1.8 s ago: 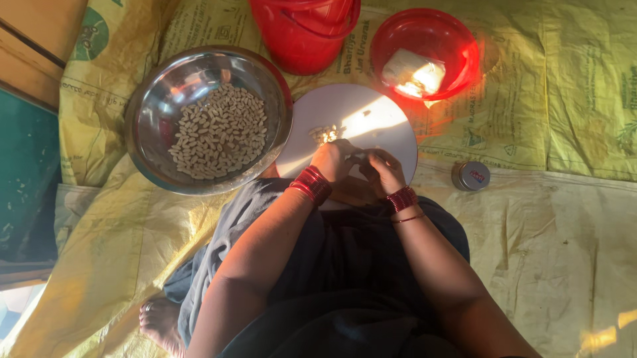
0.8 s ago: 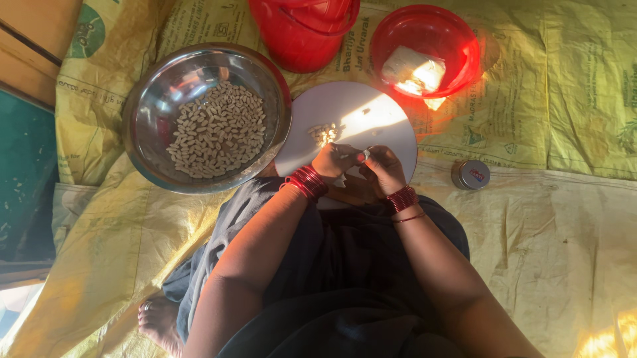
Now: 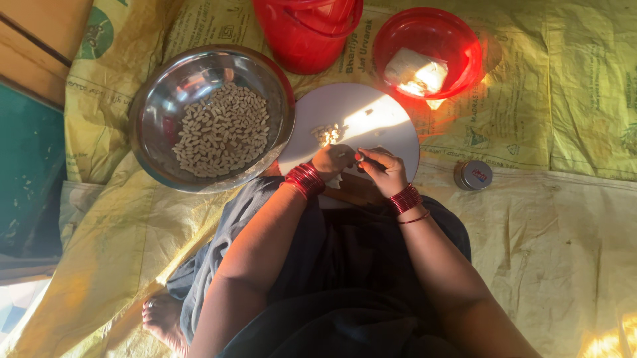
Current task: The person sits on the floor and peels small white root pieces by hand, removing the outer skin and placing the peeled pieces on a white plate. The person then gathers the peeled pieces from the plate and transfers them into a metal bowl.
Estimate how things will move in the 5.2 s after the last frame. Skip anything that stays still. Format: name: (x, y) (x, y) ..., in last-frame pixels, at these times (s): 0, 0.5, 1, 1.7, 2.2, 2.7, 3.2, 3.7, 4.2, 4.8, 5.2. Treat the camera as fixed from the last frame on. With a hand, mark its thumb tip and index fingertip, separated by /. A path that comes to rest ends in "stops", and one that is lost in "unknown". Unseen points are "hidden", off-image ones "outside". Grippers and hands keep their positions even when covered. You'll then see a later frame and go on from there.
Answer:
left hand: (354, 156)/(356, 160) (359, 160)/(354, 159) (359, 159)/(350, 163) (353, 152)/(350, 156) (350, 158)/(351, 148) (346, 161)/(352, 148) (354, 158)/(347, 161) (348, 151)/(351, 150) (349, 151)/(351, 150) (349, 153)/(347, 155) (349, 157)/(349, 158)
right hand: (362, 164)/(360, 151) (355, 166)/(360, 154) (362, 166)/(360, 160) (388, 149)/(388, 149) (399, 145)/(398, 139) (380, 153)/(376, 149) (391, 147)/(387, 139) (388, 148)/(385, 139) (393, 145)/(383, 145) (396, 158)/(395, 151) (363, 157)/(363, 148)

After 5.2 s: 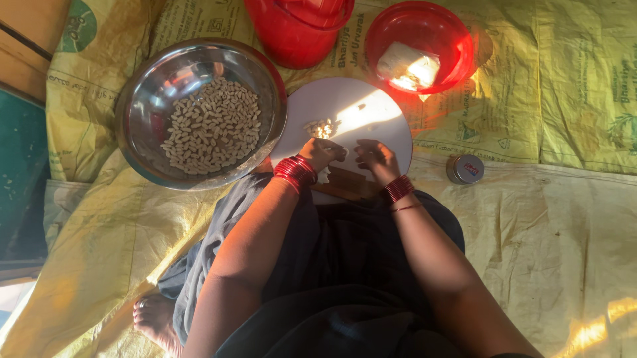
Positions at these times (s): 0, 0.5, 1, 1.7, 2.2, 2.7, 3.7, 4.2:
white dough-like strip: (323, 175) (323, 175) (323, 173) (328, 169) (336, 161) (338, 164) (343, 172) (336, 173)
left hand: (345, 151)/(345, 152) (345, 150)/(341, 154) (335, 139)/(335, 156) (343, 146)/(350, 145) (353, 135)/(353, 135) (365, 142)/(367, 134) (366, 152)/(368, 150) (366, 152)/(362, 154)
right hand: (359, 151)/(359, 142) (344, 159)/(342, 150) (371, 143)/(357, 145) (373, 141)/(369, 143) (380, 137)/(374, 130) (367, 149)/(367, 139) (375, 152)/(376, 140) (367, 157)/(368, 144)

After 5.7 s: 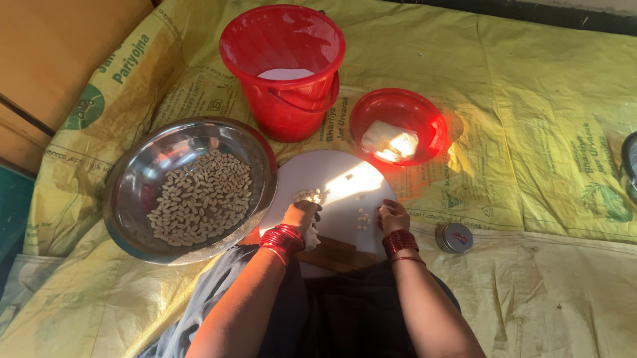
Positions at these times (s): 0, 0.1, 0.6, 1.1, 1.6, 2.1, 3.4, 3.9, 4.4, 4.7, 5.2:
white dough-like strip: (312, 237) (312, 237) (312, 236) (315, 233) (319, 243) (318, 248) hidden hidden (321, 245) (319, 246) (316, 248)
left hand: (317, 207)/(317, 213) (322, 207)/(319, 217) (316, 208)/(324, 211) (310, 189)/(326, 196) (335, 201)/(335, 208) (339, 217)/(336, 226) (338, 217)/(341, 213) (342, 216)/(345, 212) (343, 215)/(344, 222) (344, 220)/(343, 219) (340, 218)/(337, 228)
right hand: (382, 207)/(382, 202) (376, 208)/(379, 206) (378, 204)/(372, 204) (366, 206)/(357, 204) (331, 229)/(328, 224) (340, 222)/(339, 217) (353, 219)/(349, 214) (358, 220)/(355, 213) (347, 221)/(346, 215) (345, 224)/(347, 211) (342, 228)/(342, 220)

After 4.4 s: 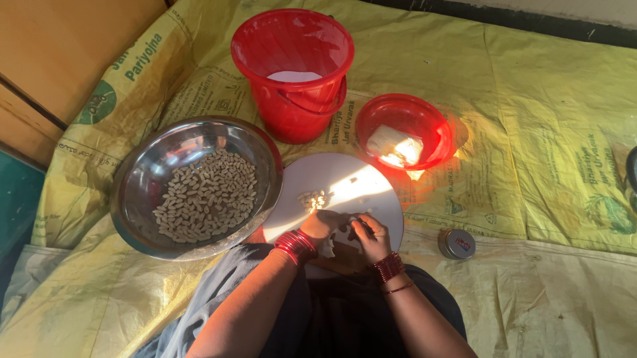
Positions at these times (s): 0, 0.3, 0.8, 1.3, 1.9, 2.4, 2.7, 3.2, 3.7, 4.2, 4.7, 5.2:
left hand: (349, 217)/(350, 224) (351, 222)/(349, 221) (346, 221)/(343, 230) (350, 221)/(343, 230) (346, 224)/(340, 226) (330, 208)/(329, 222) (329, 211)/(328, 223) (324, 206)/(334, 204) (338, 204)/(334, 204) (338, 223)/(334, 234) (338, 227)/(344, 227) (339, 219)/(341, 212)
right hand: (353, 224)/(352, 217) (351, 227)/(353, 213) (348, 230)/(348, 222) (344, 232)/(346, 218) (346, 229)/(346, 222) (424, 209)/(412, 212) (385, 216)/(386, 211) (382, 212)/(379, 208) (337, 232)/(334, 222) (338, 223)/(338, 220) (358, 218)/(353, 213) (350, 221)/(349, 213)

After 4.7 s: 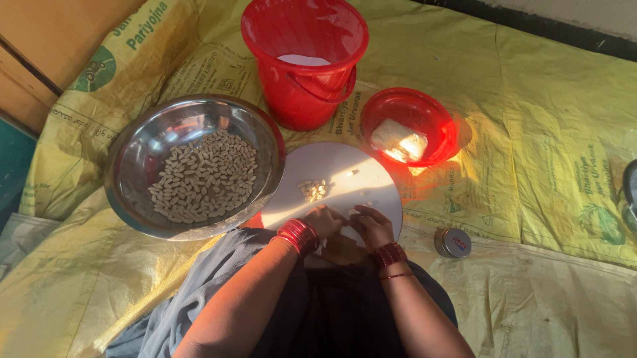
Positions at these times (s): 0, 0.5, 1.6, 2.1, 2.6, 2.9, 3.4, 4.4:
left hand: (342, 221)/(347, 221) (344, 213)/(346, 206) (349, 220)/(347, 217) (344, 218)/(344, 217) (341, 217)/(338, 213) (343, 218)/(340, 220) (341, 223)/(345, 216) (341, 221)/(344, 213)
right hand: (361, 213)/(357, 208) (353, 215)/(353, 208) (356, 220)/(354, 212) (347, 221)/(345, 215) (346, 220)/(346, 217) (372, 205)/(367, 205) (394, 206)/(400, 206) (355, 216)/(348, 215)

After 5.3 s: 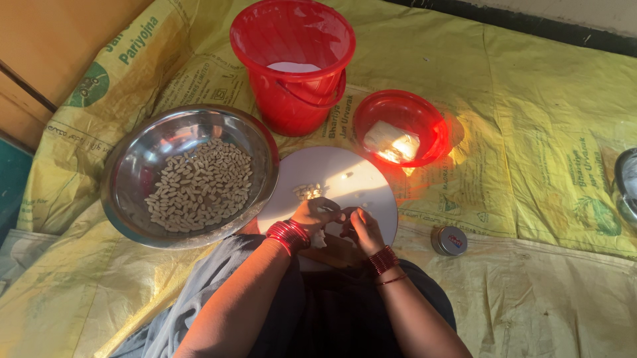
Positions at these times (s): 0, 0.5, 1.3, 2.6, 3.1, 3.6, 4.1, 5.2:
left hand: (339, 216)/(338, 214) (339, 211)/(342, 221) (340, 208)/(339, 220) (321, 202)/(323, 216) (324, 210)/(332, 214) (316, 205)/(327, 211) (323, 197)/(322, 221) (344, 214)/(340, 203)
right hand: (354, 214)/(344, 215) (342, 221)/(345, 216) (337, 225)/(343, 216) (400, 201)/(394, 206) (387, 212)/(391, 210) (387, 210)/(383, 213) (375, 213)/(378, 212) (347, 214)/(348, 211)

